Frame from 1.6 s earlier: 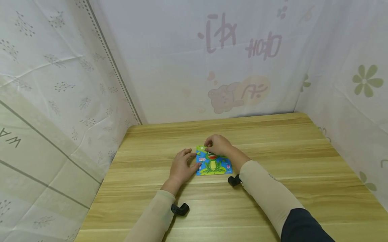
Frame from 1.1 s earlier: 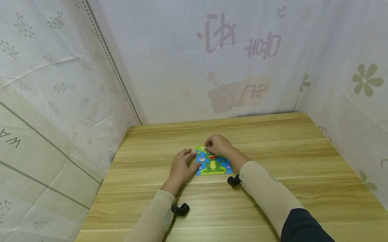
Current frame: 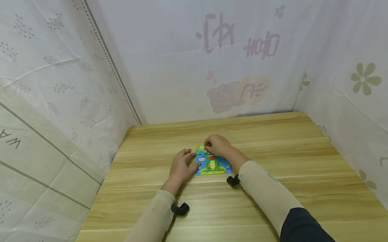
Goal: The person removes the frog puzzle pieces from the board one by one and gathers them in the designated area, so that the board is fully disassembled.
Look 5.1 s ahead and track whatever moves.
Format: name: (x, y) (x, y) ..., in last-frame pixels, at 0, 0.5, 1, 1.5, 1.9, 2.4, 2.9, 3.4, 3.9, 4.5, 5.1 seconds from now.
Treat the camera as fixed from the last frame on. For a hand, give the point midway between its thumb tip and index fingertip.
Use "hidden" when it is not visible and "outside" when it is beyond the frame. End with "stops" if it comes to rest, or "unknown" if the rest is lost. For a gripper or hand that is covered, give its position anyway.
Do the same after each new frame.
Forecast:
green and blue corner puzzle piece: (202, 151) (205, 150) (217, 148) (225, 147) (230, 146) (235, 145) (237, 147) (237, 148) (237, 149) (236, 148) hidden
right hand: (201, 149) (204, 147) (215, 145) (224, 144) (229, 143) (234, 143) (236, 144) (236, 145) (236, 146) (235, 144) (224, 146)

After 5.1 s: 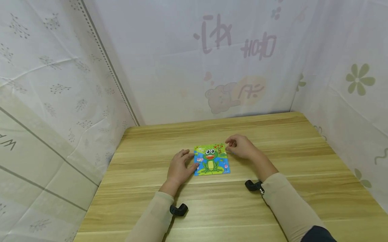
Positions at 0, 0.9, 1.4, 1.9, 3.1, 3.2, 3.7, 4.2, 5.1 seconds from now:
right hand: (222, 147) (208, 151) (208, 152) (209, 152) stops

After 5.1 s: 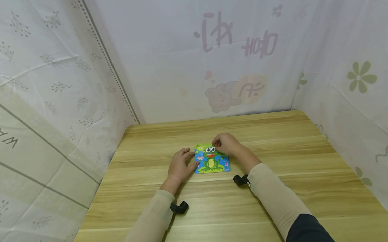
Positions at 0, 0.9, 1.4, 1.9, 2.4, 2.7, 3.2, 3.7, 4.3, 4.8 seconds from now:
puzzle piece with frog eyes: (210, 149) (212, 148) (218, 147) (226, 146) (235, 146) (239, 145) (247, 144) (250, 145) stops
right hand: (210, 147) (212, 147) (219, 146) (227, 146) (237, 146) (242, 145) (249, 143) (253, 144) stops

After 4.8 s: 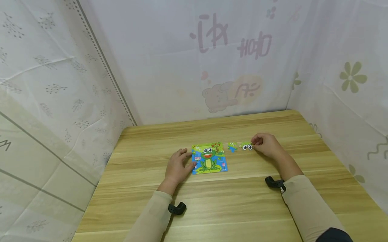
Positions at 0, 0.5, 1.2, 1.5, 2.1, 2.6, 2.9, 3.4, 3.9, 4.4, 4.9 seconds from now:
right hand: (249, 146) (249, 145) (248, 144) (242, 143) (226, 146) (218, 147) (215, 149) stops

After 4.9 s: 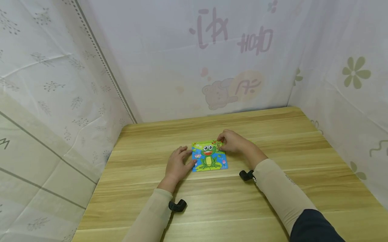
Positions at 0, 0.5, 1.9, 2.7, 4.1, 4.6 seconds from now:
green corner puzzle piece with brown cattails: (218, 145) (218, 145) (228, 145) (243, 143) (262, 143) (262, 143)
right hand: (214, 146) (214, 146) (225, 145) (242, 143) (262, 143) (263, 144)

